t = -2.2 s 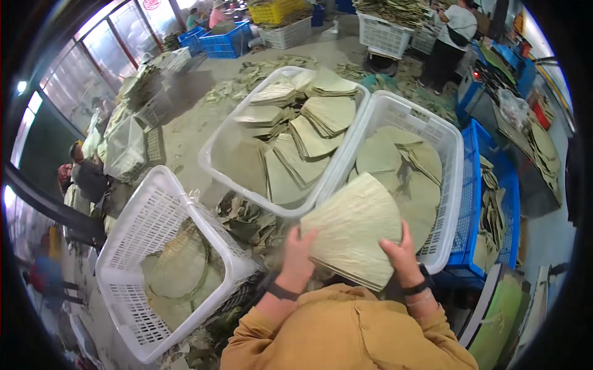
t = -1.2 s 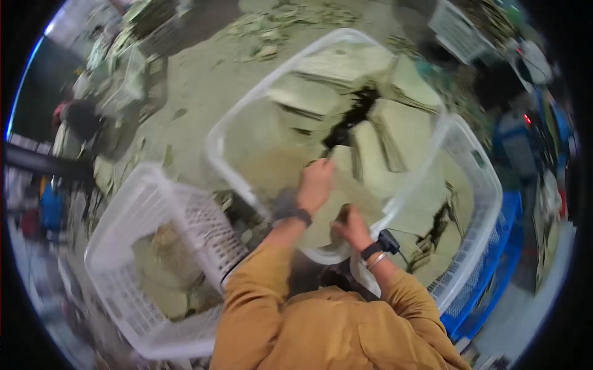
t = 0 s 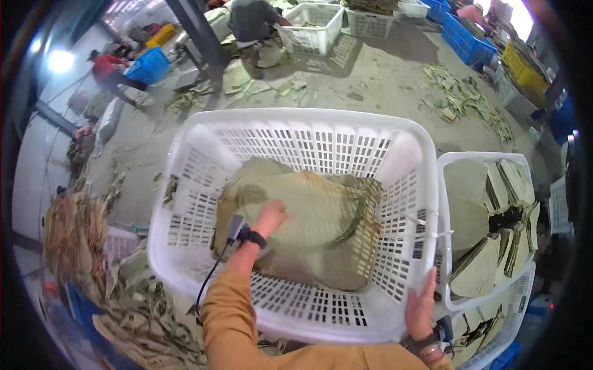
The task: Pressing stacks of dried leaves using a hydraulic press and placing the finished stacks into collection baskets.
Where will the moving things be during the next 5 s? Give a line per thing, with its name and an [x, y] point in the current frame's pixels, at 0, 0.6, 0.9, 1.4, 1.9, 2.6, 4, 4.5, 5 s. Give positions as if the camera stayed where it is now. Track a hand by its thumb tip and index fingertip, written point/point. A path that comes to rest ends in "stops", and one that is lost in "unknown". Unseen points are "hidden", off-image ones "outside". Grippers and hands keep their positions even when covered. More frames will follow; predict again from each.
stack of pale green fan-shaped leaves: [304, 211] [314, 219] [313, 223] [290, 240] [311, 169] hidden hidden hidden outside
left hand: [288, 216]/[284, 208] [310, 188]/[301, 181] [311, 194]/[306, 182] [300, 243]/[306, 231] [266, 213]/[264, 197] unknown
right hand: [413, 293]/[435, 268] [421, 313]/[444, 289] [421, 312]/[444, 290] [420, 300]/[440, 278] [419, 286]/[436, 263] unknown

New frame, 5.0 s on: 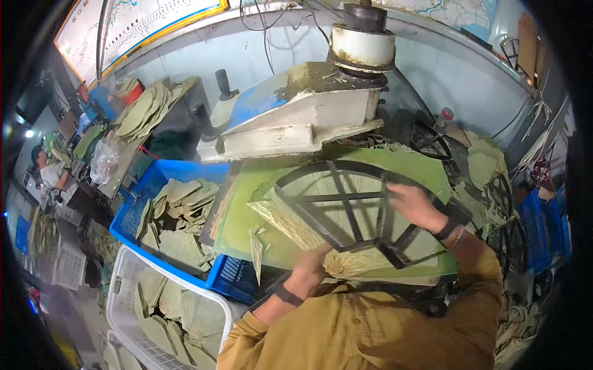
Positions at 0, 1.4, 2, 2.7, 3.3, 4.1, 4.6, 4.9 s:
black fan-shaped cutting die: [350, 205] [343, 224] [351, 227] [347, 212] stops
white and blue press swing arm: [292, 113] [292, 113] [299, 126] [297, 148] [349, 175] [346, 187] [295, 169] [300, 111]
left hand: [330, 243]/[332, 240] [260, 208]/[264, 201] [209, 122]/[194, 111] [182, 156]/[213, 161] [287, 209]/[301, 212] [286, 230]/[295, 226] [195, 156]/[192, 149] [244, 250]/[250, 251]
right hand: [392, 202]/[389, 186] [420, 263]/[424, 253] [419, 267]/[436, 246] [375, 269]/[385, 256] [441, 225]/[427, 227] [427, 240]/[418, 239] [367, 205]/[371, 181] [367, 171]/[376, 158]

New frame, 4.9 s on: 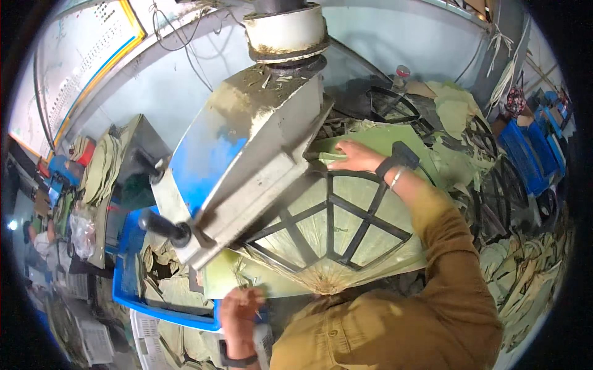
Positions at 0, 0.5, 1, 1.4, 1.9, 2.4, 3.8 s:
stack of pale green fan-shaped leaves: [322, 229] [322, 229] [322, 229] [322, 229] [318, 212] [327, 236] [319, 252]
black fan-shaped cutting die: [326, 215] [326, 215] [326, 215] [326, 215] [321, 208] [330, 236] [389, 169]
bunch of leaf offcuts: [326, 159] [288, 189] [370, 219] hidden hidden hidden hidden
left hand: [234, 293]/[241, 290] [295, 276]/[294, 282] [335, 275]/[336, 263] [371, 255]/[365, 252] [305, 274]/[298, 258] [298, 302]/[299, 293] [290, 296]/[296, 305]
right hand: [334, 165]/[340, 147] [332, 200]/[336, 198] [381, 307]/[387, 288] [552, 266]/[559, 256] [429, 242]/[434, 228] [379, 253]/[384, 242] [406, 219]/[404, 206]

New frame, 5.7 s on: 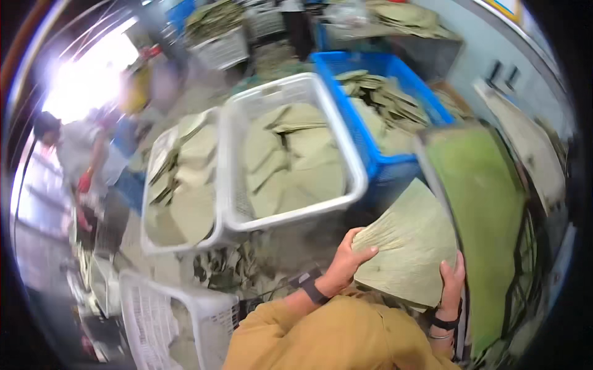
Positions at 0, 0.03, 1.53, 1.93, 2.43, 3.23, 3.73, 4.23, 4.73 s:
stack of pale green fan-shaped leaves: [410, 246] [397, 244] [205, 187] [208, 191] [205, 192] [205, 192] [205, 192] hidden hidden
left hand: [376, 246]/[370, 231] [364, 245]/[359, 232] [210, 192]/[202, 185] [211, 195]/[203, 189] [213, 196]/[205, 189] [171, 295]/[167, 294] outside [215, 368]/outside [205, 366]/outside
right hand: [446, 260]/[456, 241] [436, 257]/[445, 238] [216, 197]/[219, 201] [203, 152]/[198, 145] [206, 168]/[201, 160] [173, 217]/[169, 214] [178, 274]/[160, 267] [179, 265]/[161, 259] [172, 275]/[158, 261]

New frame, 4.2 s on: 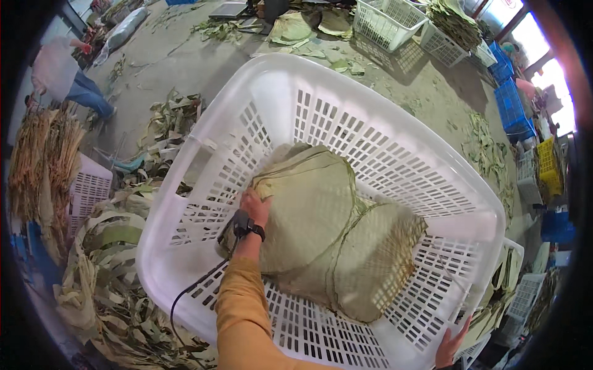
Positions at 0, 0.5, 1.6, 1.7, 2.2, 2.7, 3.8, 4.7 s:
stack of green-edged dried leaves: [304, 203] [307, 203] [314, 217] [317, 212] [330, 229] [370, 219] hidden hidden
left hand: [270, 198]/[250, 190] [281, 200]/[269, 195] [316, 219]/[315, 214] [306, 210]/[305, 202] [324, 234]/[323, 227] [337, 204]/[334, 161] unknown

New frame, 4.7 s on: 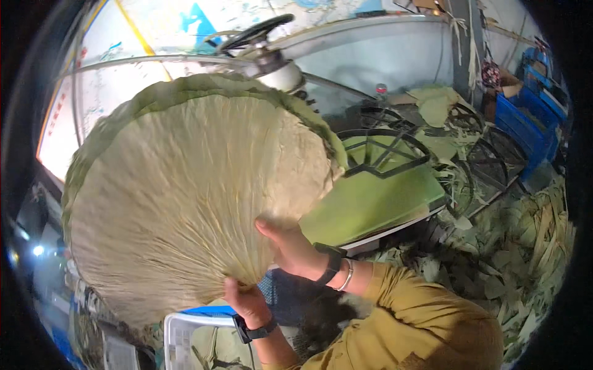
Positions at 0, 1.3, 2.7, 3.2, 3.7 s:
stack of green-edged dried leaves: [195, 194] [319, 202] [335, 198] stops
black fan-shaped cutting die: [378, 152] [324, 178] [336, 186] [330, 192] [338, 195]
left hand: [222, 274]/[214, 260] [333, 213]/[334, 216] [267, 225]/[267, 213] [261, 228]/[261, 215] [209, 175]/[190, 171]
right hand: [260, 224]/[252, 218] [352, 159]/[346, 154] [402, 187]/[400, 181] [398, 190]/[401, 182] [420, 193]/[418, 177]

